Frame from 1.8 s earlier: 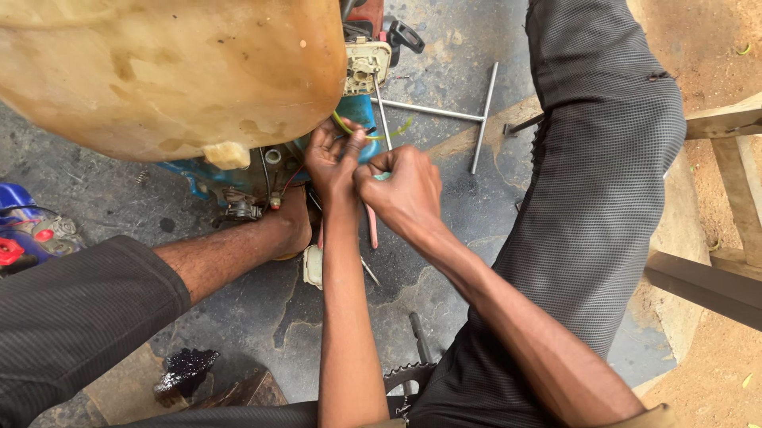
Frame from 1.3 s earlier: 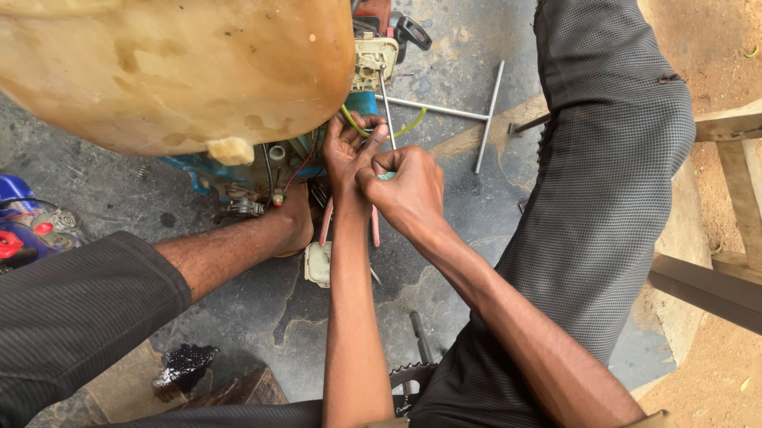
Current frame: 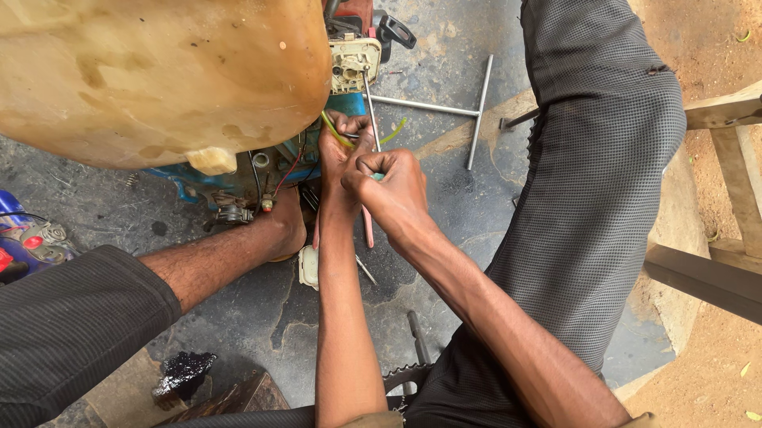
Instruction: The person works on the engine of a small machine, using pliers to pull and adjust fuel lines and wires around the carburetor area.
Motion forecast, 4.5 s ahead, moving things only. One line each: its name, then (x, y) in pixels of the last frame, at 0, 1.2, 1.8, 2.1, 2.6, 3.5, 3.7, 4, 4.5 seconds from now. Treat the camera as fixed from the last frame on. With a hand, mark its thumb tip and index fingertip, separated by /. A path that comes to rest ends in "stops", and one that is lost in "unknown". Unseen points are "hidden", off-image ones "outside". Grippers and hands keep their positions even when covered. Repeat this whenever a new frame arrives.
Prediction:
teal T-handle hex key: (374, 128) (379, 126) (379, 135) (399, 144) (400, 174) (419, 199) stops
green fuel line: (355, 146) (362, 135) (362, 138) (370, 134) (344, 117) (320, 78) (319, 83) (318, 78) (309, 72)
left hand: (375, 131)/(347, 128) (366, 121)/(347, 123) (365, 123)/(343, 121) (362, 124)/(347, 118) (337, 109)/(326, 109) (340, 91)/(333, 86) (339, 89)/(327, 85) (331, 85)/(325, 78) (330, 87)/(321, 78)
right hand: (354, 178)/(379, 196) (411, 119)/(410, 160) (400, 145)/(404, 183) (398, 171)/(407, 176) (392, 181)/(411, 171) (368, 75)/(368, 65) (361, 77)/(356, 71) (360, 78)/(357, 73) (369, 71)/(369, 70)

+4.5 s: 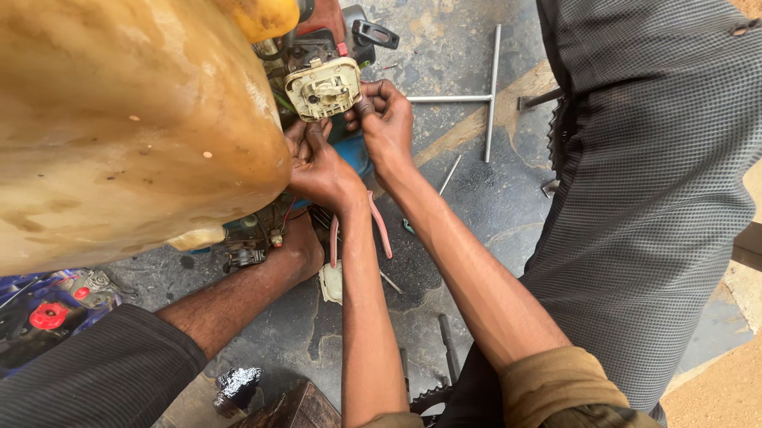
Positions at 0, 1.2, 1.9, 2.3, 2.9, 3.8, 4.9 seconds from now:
green fuel line: (289, 115) hidden (310, 80) (296, 82) (317, 113) (343, 152) hidden
engine sprayer with yellow tanks: (188, 128) (188, 128) (194, 53) (163, 43) (151, 31) (149, 57) (155, 58)
left hand: (313, 126)/(302, 117) (388, 141)/(369, 106) (372, 218)/(378, 194) (319, 252)/(308, 239) (332, 243)/(320, 233) (317, 207)/(310, 189) (319, 211)/(317, 192)
right hand: (351, 96)/(352, 93) (386, 86)/(379, 91) (414, 85)/(408, 97) (404, 100)/(401, 109) (362, 134)/(356, 125) (372, 134)/(361, 134) (339, 138)/(333, 133)

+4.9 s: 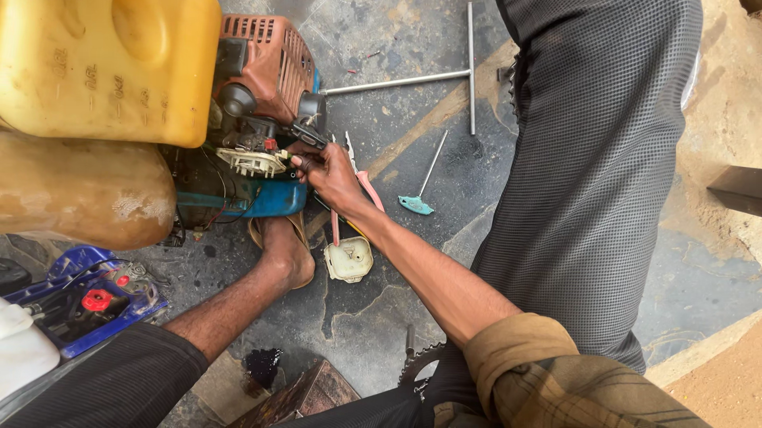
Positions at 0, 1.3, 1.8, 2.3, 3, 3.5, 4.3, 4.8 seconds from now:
green fuel line: hidden (248, 186) (248, 187) (247, 183) (245, 172) (217, 153) stops
engine sprayer with yellow tanks: (149, 125) (150, 131) (152, 140) (163, 140) stops
left hand: (305, 219)/(298, 204) (304, 219)/(297, 204) (306, 210)/(298, 195) (268, 198)/(238, 194) (269, 179)/(259, 170) (268, 176)/(249, 153) (268, 170)/(257, 156) (250, 165)/(252, 154)
right hand: (291, 160)/(287, 156) (292, 162)/(289, 153) (295, 158)/(297, 147) (295, 158)/(297, 145) (291, 153)/(295, 139) (295, 144)/(293, 138) (294, 146)/(288, 144) (298, 147)/(290, 148)

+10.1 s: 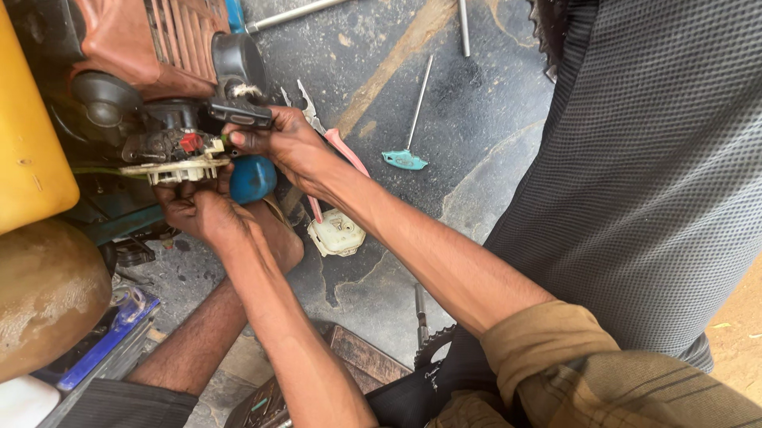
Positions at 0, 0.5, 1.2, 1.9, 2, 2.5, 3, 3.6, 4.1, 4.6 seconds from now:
green fuel line: (117, 171) (110, 167) (109, 164) hidden hidden hidden hidden hidden (154, 191) (141, 185)
left hand: (201, 170)/(171, 154) (204, 169)/(175, 151) (203, 167)/(177, 150) (220, 157)/(194, 145) (235, 144)/(210, 131) (309, 106)/(284, 90) (281, 142)/(253, 129) (235, 169)/(207, 158) (228, 169)/(211, 163) (248, 166)/(226, 157)
right hand: (236, 139)/(230, 126) (233, 139)/(228, 126) (235, 141)/(230, 129) (242, 149)/(237, 137) (237, 160)/(234, 154) (297, 121)/(294, 124) (311, 144)/(310, 146) (251, 142)/(252, 127) (254, 154)/(253, 143) (256, 147)/(250, 140)

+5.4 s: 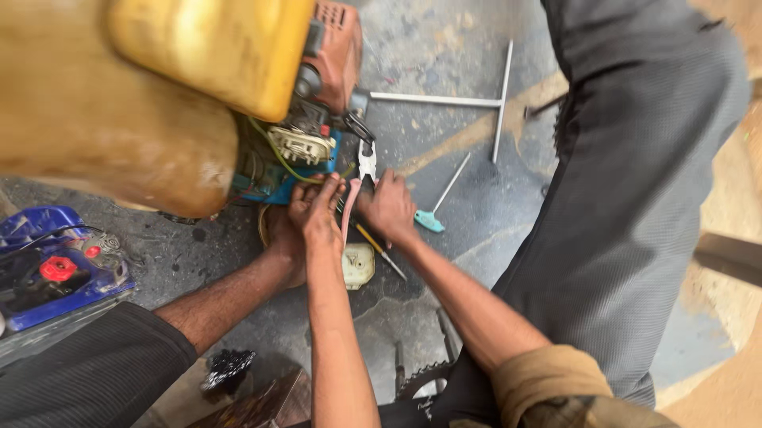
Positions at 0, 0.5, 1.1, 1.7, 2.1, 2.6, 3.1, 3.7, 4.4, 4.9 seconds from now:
pink-handled pliers: (363, 185) (379, 186) (379, 228) (374, 217) (376, 219) (375, 228) stops
green fuel line: (286, 165) (281, 184) (282, 189) (294, 199) (294, 193) (293, 189) (290, 190) (302, 181) (308, 179) (310, 179)
left hand: (332, 181)/(319, 176) (324, 194)/(315, 187) (317, 193)/(310, 203) (322, 204)/(311, 210) (325, 204)/(316, 209) (325, 193)/(312, 196) (323, 192)/(313, 199) (332, 189)/(324, 198) (337, 186)/(331, 197) (341, 183)/(332, 192)
right hand: (364, 195)/(384, 183) (381, 158)/(365, 174) (380, 224)/(387, 233) (382, 222)/(384, 220) (382, 228)/(387, 208) (358, 226)/(379, 236) (367, 231)/(378, 224) (367, 229)/(380, 219) (366, 230)/(377, 225) (359, 219)/(369, 221)

